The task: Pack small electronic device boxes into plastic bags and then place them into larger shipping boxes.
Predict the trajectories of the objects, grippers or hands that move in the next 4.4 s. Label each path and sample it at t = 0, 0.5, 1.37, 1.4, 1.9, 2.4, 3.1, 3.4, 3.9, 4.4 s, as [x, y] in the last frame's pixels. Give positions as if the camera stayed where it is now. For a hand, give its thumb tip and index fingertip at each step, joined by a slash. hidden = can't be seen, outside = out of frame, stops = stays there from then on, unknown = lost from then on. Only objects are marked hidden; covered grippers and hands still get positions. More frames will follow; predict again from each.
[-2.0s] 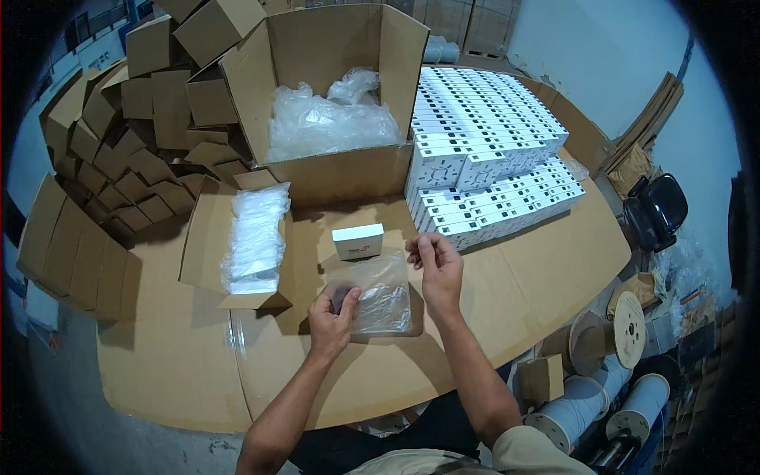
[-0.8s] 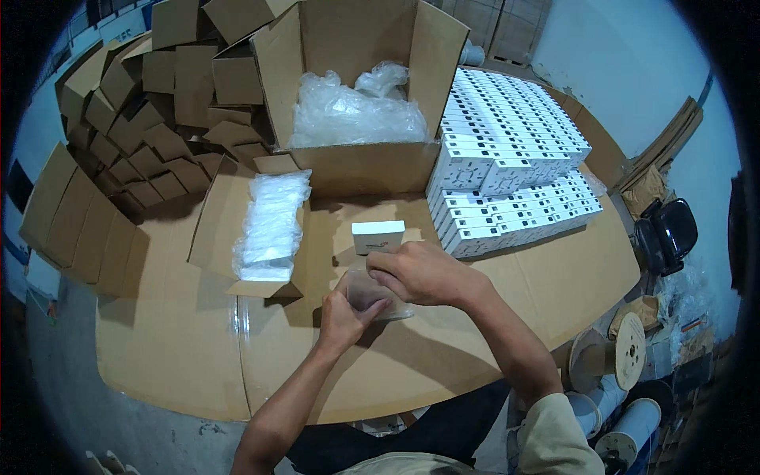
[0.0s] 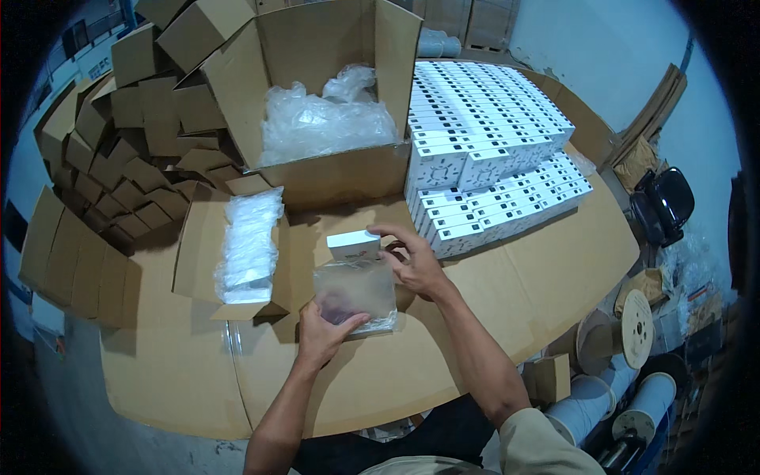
clear plastic bag: [355, 296] [357, 296] [354, 301] [354, 302] [361, 300] [353, 290] [353, 288] [356, 279] [355, 294] [357, 285]
small white device box: [354, 246] [368, 218] [360, 255] [360, 257] [356, 279] [347, 278] [355, 292] [357, 282] [356, 295] [359, 288]
left hand: [368, 316]/[349, 297] [368, 316]/[348, 294] [361, 314]/[341, 292] [362, 314]/[343, 292] [343, 290]/[344, 287] [331, 284]/[333, 278] [318, 279]/[330, 271] [326, 273]/[335, 265] [344, 293]/[346, 289] [338, 276]/[330, 273]
right hand: [382, 254]/[372, 229] [392, 236]/[404, 218] [386, 249]/[395, 236] [386, 250]/[394, 236] [378, 259]/[382, 248] [366, 278]/[370, 281] [374, 262]/[364, 262] [375, 262]/[366, 256] [378, 292]/[375, 287] [371, 267]/[380, 265]

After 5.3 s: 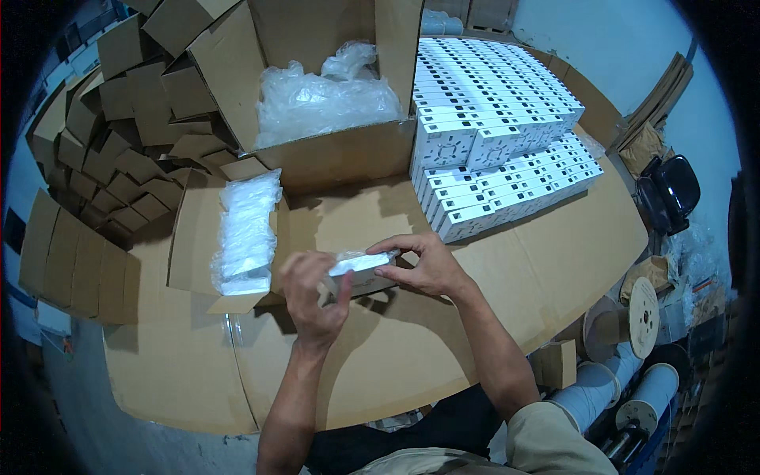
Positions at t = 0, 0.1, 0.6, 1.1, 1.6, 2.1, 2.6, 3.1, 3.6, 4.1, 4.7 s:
clear plastic bag: [360, 271] [365, 270] [358, 274] [367, 265] [265, 246] [267, 243] [239, 264] [240, 271] hidden hidden hidden
small white device box: [360, 272] [369, 270] [358, 274] [368, 265] [266, 245] [268, 243] [239, 264] [241, 272] hidden hidden hidden
long brown cardboard box: [234, 239] [234, 239] [234, 239] [234, 239] [234, 239] [234, 239] [234, 239] [234, 239] [234, 239] [244, 239] [250, 238]
left hand: [344, 269]/[322, 254] [358, 280]/[353, 267] [361, 280]/[346, 258] [364, 306]/[325, 265] [366, 373]/[344, 344] [368, 371]/[348, 343] [369, 373]/[347, 342] [368, 371]/[349, 343] [371, 372]/[349, 343] [307, 284]/[225, 303] [279, 269]/[222, 282]
right hand: [381, 272]/[373, 252] [382, 273]/[376, 253] [381, 274]/[374, 253] [393, 263]/[387, 246] [304, 258]/[299, 236] [300, 254]/[297, 234] [283, 263]/[240, 248] [271, 282]/[243, 258] [287, 322]/[247, 267] [392, 335]/[387, 254] [412, 388]/[404, 329]

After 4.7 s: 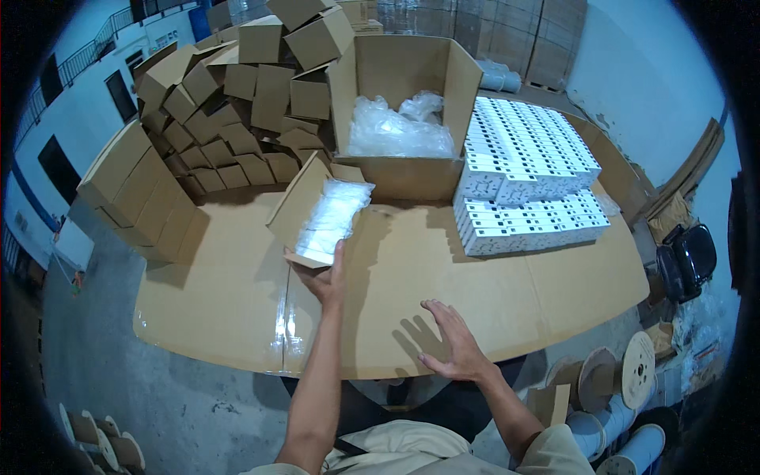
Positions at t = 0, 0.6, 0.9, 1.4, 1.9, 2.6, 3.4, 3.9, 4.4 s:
long brown cardboard box: [321, 218] [399, 295] [401, 301] [402, 308] [407, 317] stops
left hand: [338, 247]/[286, 248] [354, 325]/[351, 292] [373, 334]/[342, 284] [372, 334]/[353, 294] [393, 343]/[360, 298] [372, 335]/[361, 314] [359, 337]/[357, 323] [394, 347]/[385, 335] [394, 349]/[391, 340]
right hand: [421, 357]/[426, 304] [418, 340]/[457, 302] [421, 330]/[457, 305] [426, 325]/[440, 317] [423, 347]/[447, 328] [416, 354]/[422, 347] [453, 335]/[455, 331] [415, 353]/[417, 345] [413, 351]/[415, 344]

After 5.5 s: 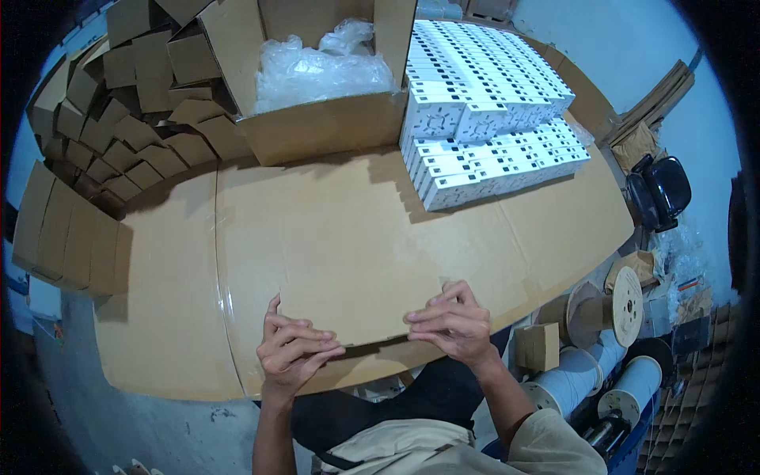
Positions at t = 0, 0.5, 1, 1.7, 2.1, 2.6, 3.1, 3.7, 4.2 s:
long brown cardboard box: [362, 313] [364, 317] [360, 309] [319, 292] [143, 295] [91, 336] stops
left hand: [342, 350]/[334, 342] [338, 355]/[331, 350] [350, 349]/[352, 333] [308, 348]/[259, 304] [169, 341]/[124, 327] [111, 355]/[90, 363] [104, 347]/[89, 355] [104, 347]/[86, 353] [86, 357]/[74, 369]
right hand: [410, 340]/[415, 329] [428, 340]/[438, 334] [410, 340]/[422, 326] [470, 295]/[465, 271] [474, 285]/[469, 265] [468, 276]/[466, 259] [472, 279]/[473, 264] [471, 273]/[471, 263] [472, 277]/[467, 266]

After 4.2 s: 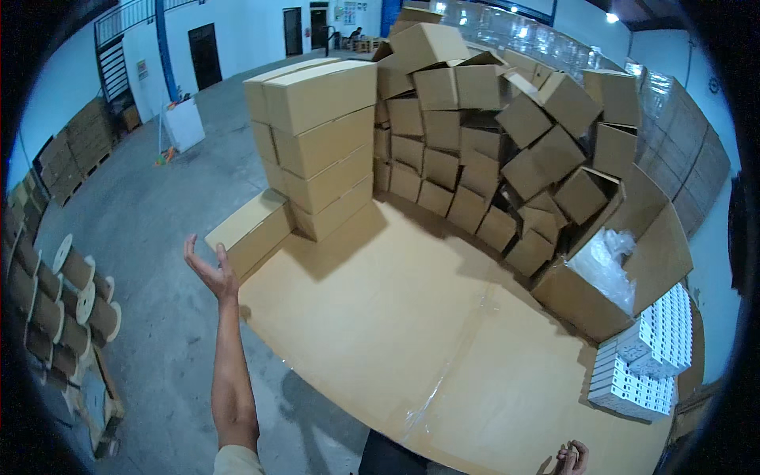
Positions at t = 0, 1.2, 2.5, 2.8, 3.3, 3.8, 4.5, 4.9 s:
long brown cardboard box: [427, 45] [577, 99] [599, 110] [574, 222] [517, 340] [504, 390] [522, 407] [519, 407]
left hand: [227, 241]/[200, 230] [625, 97]/[596, 56] [650, 159]/[648, 116] [591, 304]/[604, 271] [502, 400]/[517, 382] [481, 440]/[493, 423] [495, 417]/[510, 378] [515, 392]/[513, 357]
right hand: [573, 451]/[574, 443] [554, 456]/[559, 449] [558, 450]/[569, 439] [558, 434]/[574, 420] [541, 415]/[560, 394] [544, 402]/[561, 373] [550, 438]/[570, 429] [575, 420]/[586, 406]

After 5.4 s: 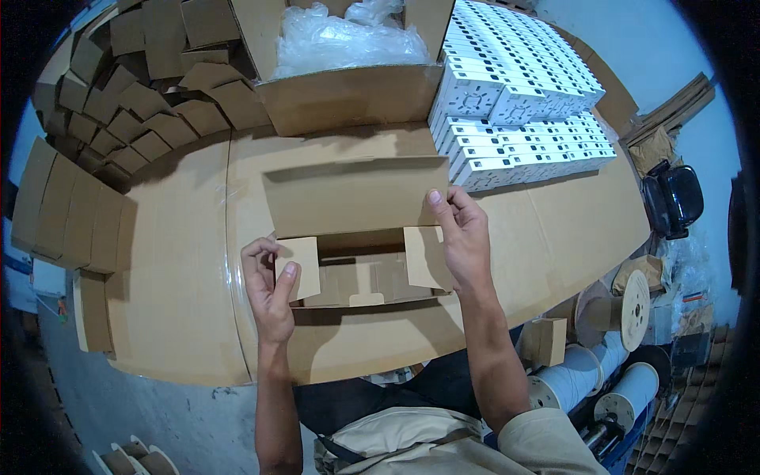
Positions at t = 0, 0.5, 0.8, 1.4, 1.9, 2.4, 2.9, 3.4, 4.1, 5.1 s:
long brown cardboard box: [361, 255] [358, 252] [357, 250] [352, 255] [354, 257] [265, 196] [246, 170] [246, 164] [254, 167] [254, 167]
small white device box: [514, 104] [514, 104] [514, 104] [514, 104] [514, 104] [514, 104] [514, 104] [514, 104] [514, 104] [521, 131]
left hand: [294, 266]/[271, 239] [325, 288]/[278, 235] [304, 282]/[274, 235] [239, 283]/[257, 248] [316, 326]/[290, 284] [310, 285]/[248, 265] [300, 233]/[233, 244] [299, 232]/[226, 238] [368, 239]/[357, 217] [361, 226]/[360, 208]
right hand: [433, 192]/[425, 202] [416, 268]/[435, 219] [421, 266]/[440, 227] [474, 244]/[476, 214] [428, 288]/[459, 254] [322, 191]/[340, 160] [282, 150]/[294, 138] [283, 138]/[295, 130] [474, 159]/[479, 135] [531, 150]/[533, 125]

